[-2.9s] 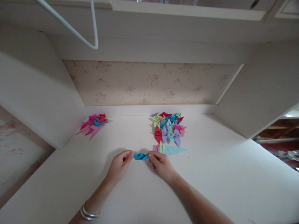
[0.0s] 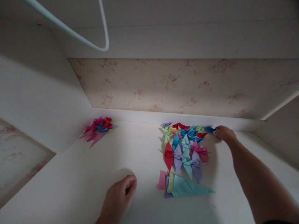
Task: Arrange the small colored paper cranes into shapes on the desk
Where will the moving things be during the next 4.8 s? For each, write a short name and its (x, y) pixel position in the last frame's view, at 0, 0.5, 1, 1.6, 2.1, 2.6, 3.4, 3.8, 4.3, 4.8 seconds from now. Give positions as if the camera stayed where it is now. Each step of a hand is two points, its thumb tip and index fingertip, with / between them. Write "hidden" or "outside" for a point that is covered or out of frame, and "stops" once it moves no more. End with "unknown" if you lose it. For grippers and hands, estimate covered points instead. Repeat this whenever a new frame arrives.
bright blue paper crane: (102, 128) (102, 128) (102, 128) (102, 128) (102, 128) (105, 130) (107, 153) (144, 188) (141, 213) (142, 209)
left hand: (136, 181)/(137, 185) (136, 182)/(137, 185) (134, 185)/(137, 187) (128, 183)/(131, 183) (98, 136)/(100, 139) (100, 128)/(101, 130) (101, 160)/(104, 160) (133, 195)/(136, 191) (135, 213)/(140, 206) (134, 205)/(138, 189)

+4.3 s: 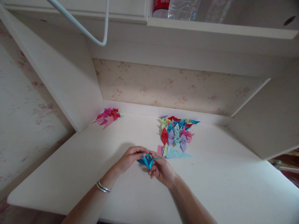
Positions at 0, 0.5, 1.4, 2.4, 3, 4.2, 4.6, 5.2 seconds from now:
bright blue paper crane: (148, 161) (148, 160) (151, 153) (151, 156) (151, 155) (200, 146) (196, 146) (193, 145)
left hand: (146, 154)/(148, 153) (145, 151)/(146, 146) (148, 152)/(149, 154) (148, 152)/(149, 155) (149, 152)/(150, 154) (198, 145)/(197, 147) (194, 144)/(194, 149) (191, 143)/(190, 145)
right hand: (153, 155)/(147, 154) (152, 157)/(151, 158) (155, 153)/(153, 154) (152, 156)/(149, 154) (153, 155)/(150, 154) (148, 170)/(143, 169) (146, 173)/(141, 170) unknown

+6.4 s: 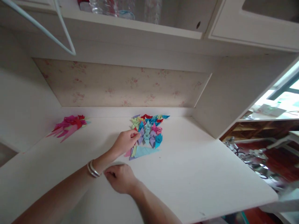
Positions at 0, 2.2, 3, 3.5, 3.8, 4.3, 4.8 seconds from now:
red paper crane: (79, 122) (80, 125) (104, 151) (103, 151) (102, 150) (102, 150) (106, 149)
left hand: (140, 134)/(139, 138) (101, 157)/(104, 160) (99, 148)/(102, 148) (98, 149)/(103, 148) (100, 150)/(105, 148) (99, 149)/(103, 150) (101, 151)/(104, 152)
right hand: (108, 174)/(106, 178) (77, 133)/(81, 129) (108, 155)/(108, 152) (104, 157)/(105, 159) (107, 156)/(104, 155) (109, 153)/(105, 151) (114, 149)/(117, 143)

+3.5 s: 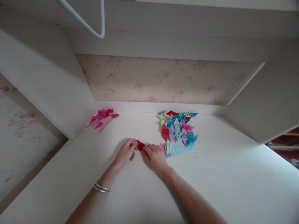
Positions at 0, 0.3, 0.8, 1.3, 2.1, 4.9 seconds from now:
red paper crane: (140, 145) (141, 144) (143, 144) (145, 143) (145, 144) (195, 119)
left hand: (136, 143)/(138, 142) (139, 144)/(141, 142) (140, 143)/(141, 144) (141, 145)/(141, 146) stops
right hand: (143, 151)/(143, 152) (147, 151)/(143, 149) (149, 148)/(145, 145) (152, 144)/(153, 139) (152, 143)/(150, 145) unknown

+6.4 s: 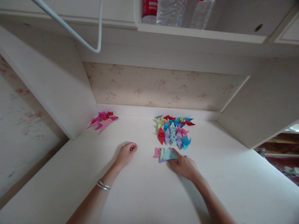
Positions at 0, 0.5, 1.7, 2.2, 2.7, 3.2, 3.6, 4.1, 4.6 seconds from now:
pink paper plane: (106, 124) (106, 124) (114, 127) (150, 141) (145, 152) (147, 156) (150, 152) (150, 153) (148, 151)
left hand: (136, 146)/(138, 147) (121, 131)/(122, 132) (114, 134)/(116, 137) (151, 153)/(154, 154) (140, 145)/(138, 140) (140, 150)/(141, 149) (139, 162)/(145, 150) (141, 149)/(141, 148) (143, 149)/(141, 145)
right hand: (171, 159)/(173, 149) (172, 170)/(170, 169) (168, 166)/(165, 169) (153, 149)/(150, 147) (151, 155)/(147, 156) (152, 156)/(150, 154) (159, 153)/(158, 150) (156, 153)/(152, 155) (150, 154)/(148, 165)

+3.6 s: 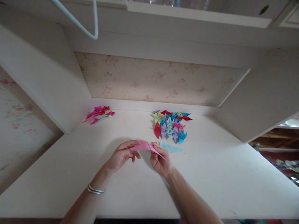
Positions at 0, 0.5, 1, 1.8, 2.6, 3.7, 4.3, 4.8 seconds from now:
pink paper plane: (144, 146) (145, 147) (143, 145) (145, 146) (139, 137) (171, 149) stops
left hand: (133, 155)/(139, 143) (136, 143)/(136, 142) (138, 143)/(137, 139) (136, 142)/(137, 145) (135, 141)/(135, 139) (168, 143)/(166, 147) (165, 140)/(165, 142) (137, 144)/(129, 150)
right hand: (154, 147)/(153, 144) (151, 146)/(147, 148) (145, 148)/(142, 158) (147, 147)/(148, 157) (138, 160)/(139, 167) (136, 165)/(136, 169) stops

